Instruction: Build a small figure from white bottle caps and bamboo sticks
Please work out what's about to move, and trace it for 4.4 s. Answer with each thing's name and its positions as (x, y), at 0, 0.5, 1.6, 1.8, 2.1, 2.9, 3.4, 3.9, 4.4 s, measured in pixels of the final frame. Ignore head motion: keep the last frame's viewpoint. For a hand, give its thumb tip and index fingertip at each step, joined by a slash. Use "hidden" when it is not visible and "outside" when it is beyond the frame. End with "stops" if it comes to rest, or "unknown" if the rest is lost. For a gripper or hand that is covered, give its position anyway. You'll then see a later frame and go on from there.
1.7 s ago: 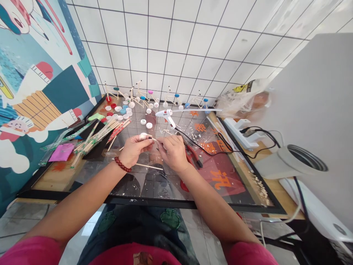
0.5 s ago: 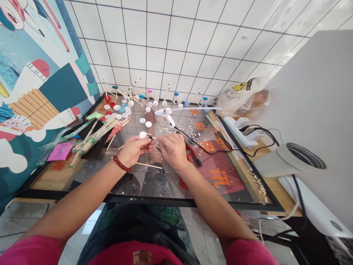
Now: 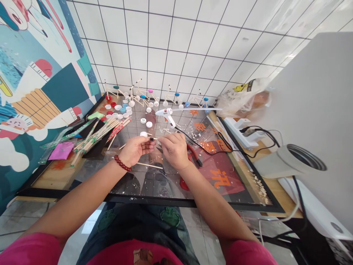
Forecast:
right hand: (162, 141)/(157, 141) (158, 142)/(155, 139) (152, 145)/(153, 143) (154, 143)/(153, 143) (151, 145)/(152, 145) (153, 143)/(155, 143) (154, 143)/(155, 144) (159, 138)/(158, 139) (157, 139)/(158, 144)

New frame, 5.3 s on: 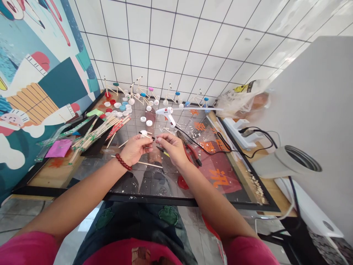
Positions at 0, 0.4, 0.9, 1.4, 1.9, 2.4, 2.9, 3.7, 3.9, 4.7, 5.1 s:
short bamboo stick with black tip: (152, 138) (151, 138) (153, 139) (155, 137) (154, 138) (151, 138) (146, 131) stops
white hot glue gun: (167, 112) (167, 112) (167, 112) (167, 112) (167, 112) (167, 112) (165, 112) (165, 129) stops
left hand: (154, 140)/(151, 140) (151, 139)/(150, 139) (156, 141)/(152, 141) (155, 138)/(152, 140) (156, 140)/(154, 140) (156, 139)/(154, 141) (148, 135)/(147, 133) (144, 133)/(143, 131) stops
right hand: (156, 139)/(156, 139) (152, 143)/(154, 141) (152, 143)/(153, 141) (155, 141)/(156, 138) (155, 141)/(155, 139) (163, 136)/(163, 130) (166, 119)/(168, 120) (168, 141)/(166, 132) stops

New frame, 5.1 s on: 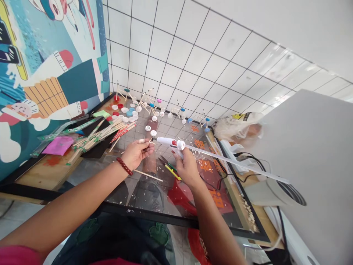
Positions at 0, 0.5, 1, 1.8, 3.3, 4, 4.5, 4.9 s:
short bamboo stick with black tip: (151, 141) (150, 140) (151, 140) (151, 141) (149, 138) (150, 138) (158, 144) (164, 151)
white hot glue gun: (173, 144) (172, 144) (172, 144) (172, 144) (176, 141) (170, 124) stops
left hand: (149, 143)/(150, 141) (150, 143)/(150, 141) (150, 144)/(151, 141) (150, 144)/(150, 141) (148, 142)/(148, 140) (147, 141)/(148, 139) (157, 148)/(157, 146) (164, 154)/(163, 152)
right hand: (176, 155)/(174, 146) (175, 155)/(174, 146) (176, 155)/(174, 149) (176, 155)/(174, 148) (175, 152)/(176, 142) (168, 130)/(168, 125) (173, 146)/(170, 143) (166, 153)/(166, 151)

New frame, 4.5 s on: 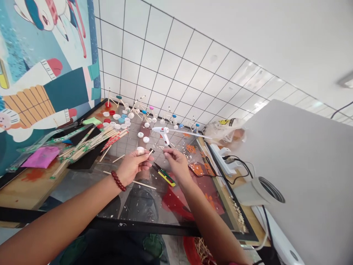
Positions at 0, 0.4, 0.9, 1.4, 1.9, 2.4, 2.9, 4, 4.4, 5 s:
short bamboo stick with black tip: (151, 152) (157, 159) (157, 160) stops
left hand: (149, 156)/(150, 154) (157, 162)/(155, 160) (157, 163)/(156, 161) (157, 163)/(156, 163) (157, 164)/(156, 164) stops
right hand: (165, 153)/(163, 151) (159, 160)/(158, 158) (159, 160)/(158, 159) (160, 161)/(158, 159) (159, 160)/(159, 160) (159, 161)/(158, 161) (158, 161)/(156, 160) (161, 160)/(159, 160) (163, 160)/(160, 160) (160, 162)/(159, 163)

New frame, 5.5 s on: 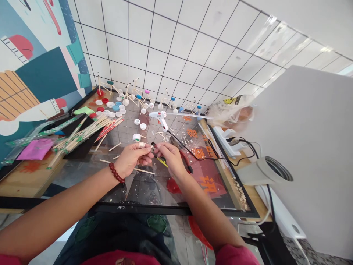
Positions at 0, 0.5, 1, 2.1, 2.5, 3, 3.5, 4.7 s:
left hand: (154, 149)/(152, 149) (153, 146)/(150, 145) (149, 142)/(146, 144) (149, 144)/(148, 143) (150, 145)/(147, 145) (148, 150)/(150, 145) (151, 153)/(153, 145) (155, 155)/(154, 142)
right hand: (157, 145)/(154, 148) (146, 152)/(146, 151) (146, 154)/(148, 154) (148, 150)/(148, 153) (147, 152)/(148, 153) (151, 149)/(150, 151) (155, 148)/(152, 150) (153, 149)/(153, 150)

